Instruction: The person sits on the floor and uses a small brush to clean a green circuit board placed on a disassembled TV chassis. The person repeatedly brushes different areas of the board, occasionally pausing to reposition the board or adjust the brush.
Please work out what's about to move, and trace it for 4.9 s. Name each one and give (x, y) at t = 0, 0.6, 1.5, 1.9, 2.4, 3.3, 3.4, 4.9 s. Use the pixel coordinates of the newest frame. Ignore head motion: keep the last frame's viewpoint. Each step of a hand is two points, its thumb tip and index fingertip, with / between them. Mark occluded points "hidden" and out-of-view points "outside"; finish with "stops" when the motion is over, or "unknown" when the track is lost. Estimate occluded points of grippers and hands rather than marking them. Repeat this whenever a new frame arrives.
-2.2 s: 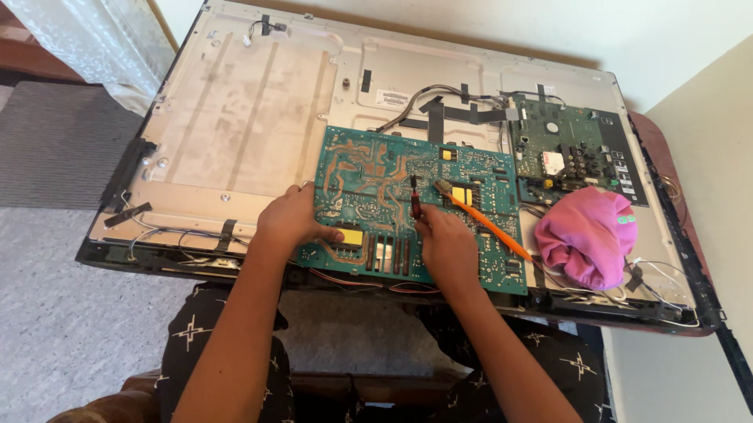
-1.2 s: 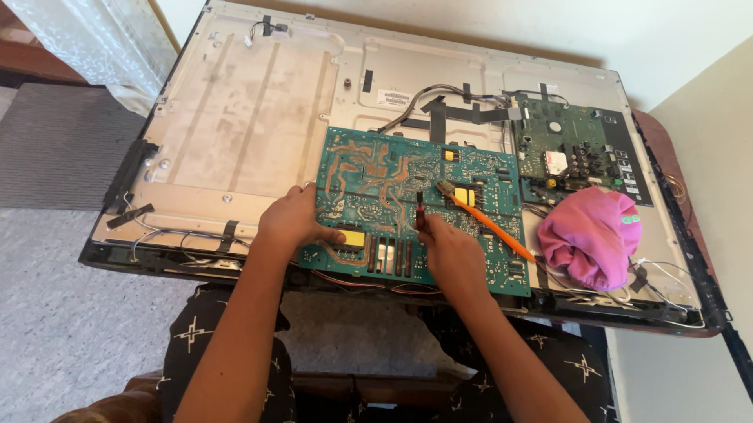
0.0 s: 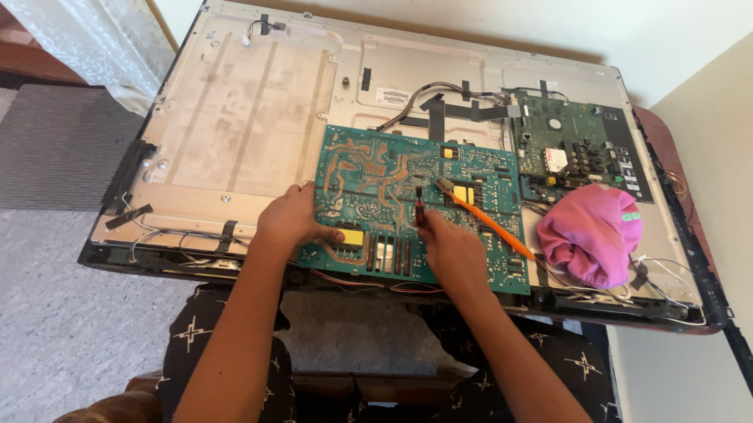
small red-handled brush: (420, 210) (424, 213) (422, 210) (407, 214) (408, 206) (529, 201) (521, 199) (513, 204)
right hand: (419, 229)/(425, 222) (419, 226)/(427, 223) (420, 225)/(426, 217) (415, 231)/(416, 219) (415, 225)/(416, 215) (528, 219)/(525, 212) (518, 219)/(521, 215) (500, 243)/(502, 226)

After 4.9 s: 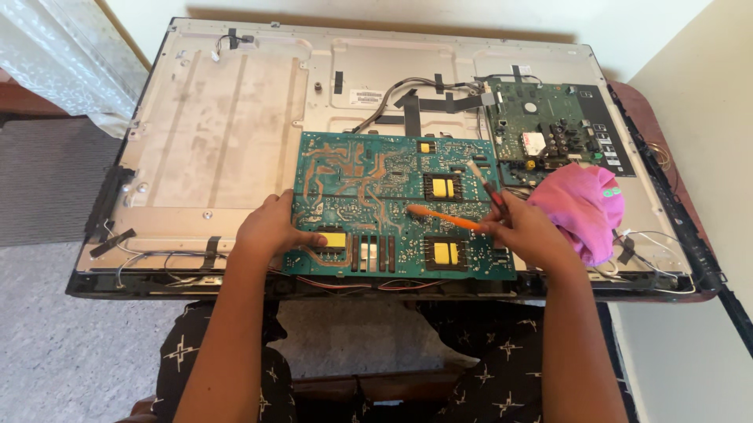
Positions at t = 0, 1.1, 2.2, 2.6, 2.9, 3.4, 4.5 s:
small red-handled brush: (492, 192) (501, 164) (417, 198) (407, 205) (408, 200) (407, 198) (395, 196)
right hand: (482, 231)/(484, 214) (499, 179)/(489, 195) (405, 219)/(404, 203) (401, 223)/(396, 205) (403, 221)/(400, 211) (403, 217)/(399, 201) (403, 219)/(402, 195)

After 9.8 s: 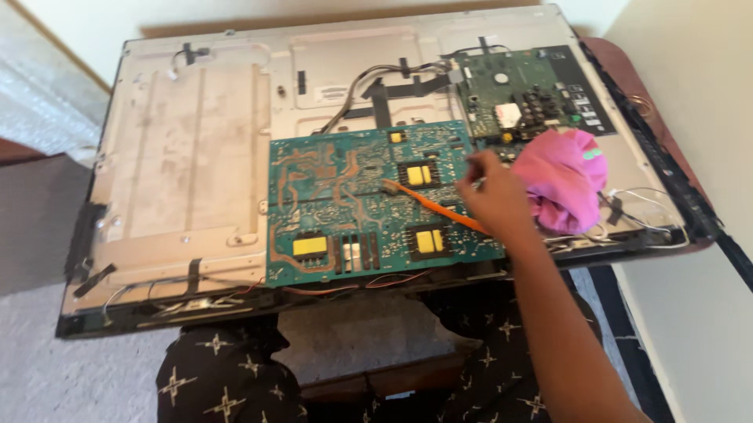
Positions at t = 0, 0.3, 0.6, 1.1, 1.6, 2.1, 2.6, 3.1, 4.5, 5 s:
small red-handled brush: (475, 174) (450, 203) (442, 197) (457, 199) (437, 201) (450, 187) (442, 175) (420, 188) (356, 215) (359, 211)
orange toothbrush: (440, 209) (434, 210) (438, 199) (445, 202) (433, 208) (440, 189) (427, 199) (439, 198) stops
left hand: (281, 329)/(274, 276) (284, 366)/(271, 318) (282, 404)/(267, 356) (284, 416)/(269, 370) (293, 375)/(282, 330) (271, 240)/(254, 221) (295, 240)/(249, 218) stops
right hand: (460, 187)/(469, 168) (439, 224)/(443, 199) (439, 205)/(439, 190) (449, 210)/(443, 196) (434, 223)/(427, 214) (440, 194)/(443, 183) (427, 188)/(419, 187) (403, 205)/(399, 205) (365, 238)/(362, 220) (365, 235)/(364, 218)

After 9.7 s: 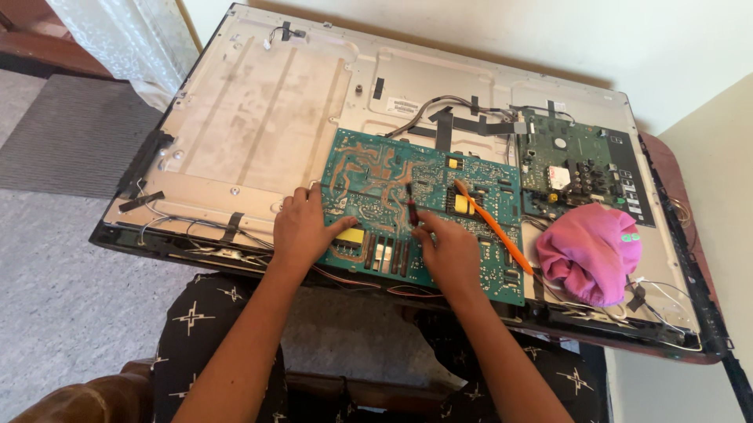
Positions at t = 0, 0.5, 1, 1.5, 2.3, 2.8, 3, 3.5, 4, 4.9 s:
small red-handled brush: (413, 209) (412, 216) (414, 214) (411, 208) (416, 210) (516, 197) (516, 221) (506, 229) (501, 245) (498, 228)
orange toothbrush: (494, 224) (494, 224) (494, 224) (494, 224) (494, 224) (494, 224) (494, 224) (490, 231) (470, 244) (490, 230)
right hand: (416, 231)/(420, 217) (415, 233)/(417, 217) (416, 233)/(420, 219) (414, 230)/(418, 215) (415, 230)/(419, 216) (494, 226)/(498, 218) (505, 232)/(514, 218) (494, 241)/(489, 226) (488, 259)/(478, 242) (495, 243)/(491, 228)

